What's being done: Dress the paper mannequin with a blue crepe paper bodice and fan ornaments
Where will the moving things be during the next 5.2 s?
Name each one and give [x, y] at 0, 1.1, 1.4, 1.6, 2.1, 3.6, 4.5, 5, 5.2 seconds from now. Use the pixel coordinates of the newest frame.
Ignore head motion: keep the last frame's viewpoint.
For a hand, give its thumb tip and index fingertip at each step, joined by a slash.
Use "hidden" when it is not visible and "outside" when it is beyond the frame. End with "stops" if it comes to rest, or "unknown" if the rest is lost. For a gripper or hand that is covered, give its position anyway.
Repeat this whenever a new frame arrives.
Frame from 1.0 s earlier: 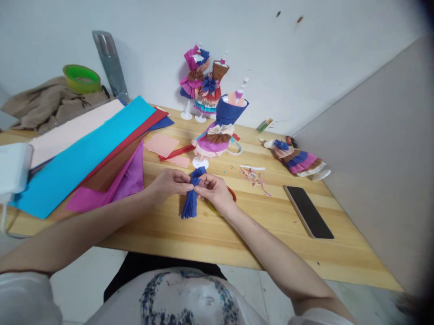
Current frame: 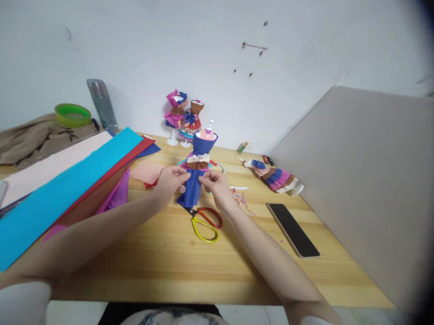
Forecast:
blue crepe paper piece: [192, 188] [190, 182] [191, 183] [192, 185] [189, 186] [186, 181] [189, 182] [185, 179] [192, 182]
left hand: [196, 175]/[187, 176] [188, 170]/[182, 170] [186, 169]/[177, 174] [185, 170]/[176, 176] [181, 170]/[173, 174] [180, 166]/[176, 166] [182, 166]/[176, 169] [177, 164]/[174, 164] [182, 167]/[179, 165]
right hand: [196, 176]/[203, 181] [202, 174]/[209, 179] [203, 173]/[212, 179] [205, 174]/[213, 179] [202, 174]/[212, 180] [203, 172]/[212, 178] [206, 169]/[215, 176] [202, 171]/[206, 174] [208, 169]/[213, 174]

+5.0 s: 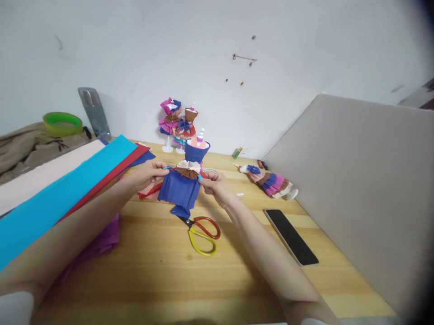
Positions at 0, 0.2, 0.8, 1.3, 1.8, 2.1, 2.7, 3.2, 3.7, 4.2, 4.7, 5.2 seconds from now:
blue crepe paper piece: [180, 189] [187, 192] [189, 188] [193, 187] [189, 187] [192, 186] [188, 188] [189, 187] [189, 184] [190, 185] stops
left hand: [172, 174]/[168, 174] [177, 176]/[174, 175] [177, 170]/[172, 170] [177, 175]/[173, 175] [179, 170]/[177, 167] [183, 172]/[179, 173] [182, 167]/[180, 170] [181, 167]/[178, 170] [178, 163]/[177, 164] [181, 167]/[179, 169] stops
right hand: [197, 180]/[201, 183] [204, 178]/[209, 183] [205, 173]/[208, 176] [206, 170]/[208, 172] [205, 172]/[207, 171] [206, 170]/[207, 170] [202, 174]/[206, 173] [204, 170]/[207, 171] [205, 170]/[208, 170] [205, 170]/[207, 171] [207, 166]/[209, 168] [205, 166]/[207, 168]

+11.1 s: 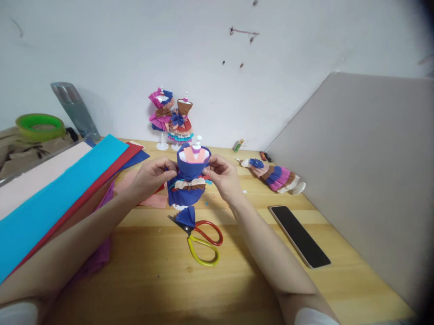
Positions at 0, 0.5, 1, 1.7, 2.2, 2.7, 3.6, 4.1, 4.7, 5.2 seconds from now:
cream and brown fan ornament with strips: [190, 184] [188, 184] [189, 180] [188, 179] [189, 180] [186, 179] [185, 168] [187, 180] [188, 177] [187, 184]
left hand: [177, 174]/[173, 177] [178, 172]/[173, 175] [177, 171]/[172, 175] [175, 170]/[169, 174] [175, 170]/[170, 174] [176, 169]/[170, 171] [183, 167]/[177, 173] [178, 168]/[173, 170] [178, 172]/[170, 176] [177, 179]/[169, 183]
right hand: [198, 169]/[203, 167] [196, 171]/[203, 171] [201, 173]/[193, 168] [195, 179]/[193, 166] [189, 183]/[191, 170] [186, 180]/[190, 173] [189, 176]/[189, 171] [187, 178]/[192, 170] [190, 180]/[195, 171] [194, 186]/[202, 185]

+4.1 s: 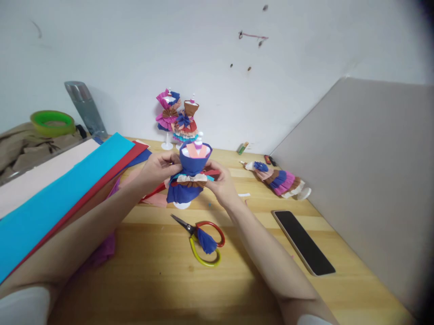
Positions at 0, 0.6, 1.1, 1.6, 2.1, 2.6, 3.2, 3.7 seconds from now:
blue crepe paper piece: [184, 192] [186, 192] [187, 199] [187, 205] [181, 217] [176, 232] [182, 220] [184, 210]
cream and brown fan ornament with strips: [192, 180] [194, 176] [192, 184] [187, 190] [176, 227] [175, 206] [181, 190] [184, 188]
left hand: [184, 167]/[179, 169] [183, 171]/[176, 175] [182, 178]/[175, 182] [175, 185]/[168, 192] [168, 214]/[163, 216] [165, 201]/[157, 205] [161, 203]/[167, 190] [165, 207]/[164, 197]
right hand: [193, 178]/[197, 170] [196, 179]/[200, 172] [199, 186]/[207, 185] [200, 191]/[208, 192] [197, 222]/[202, 225] [189, 218]/[189, 209] [196, 203]/[200, 197] [203, 202]/[208, 199]

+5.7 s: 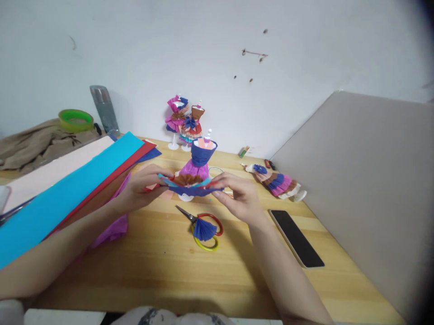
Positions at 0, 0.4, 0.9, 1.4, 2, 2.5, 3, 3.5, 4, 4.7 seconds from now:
blue crepe paper piece: [190, 190] [194, 204] [188, 227] [184, 212] [193, 210] [199, 208] [210, 198] [217, 206] [229, 239] [215, 208]
cream and brown fan ornament with strips: [188, 181] [179, 193] [176, 192] [172, 191] [151, 167] [163, 190] [159, 201] [153, 216] stops
left hand: [169, 189]/[171, 188] [170, 201]/[168, 200] unknown
right hand: [211, 192]/[209, 195] [204, 196]/[203, 201] [197, 204]/[193, 208] [198, 203]/[197, 208] [206, 197]/[205, 202] [211, 197]/[211, 202] [219, 186]/[222, 185] [223, 190]/[222, 185] [206, 228]/[205, 213] [231, 214]/[227, 205]

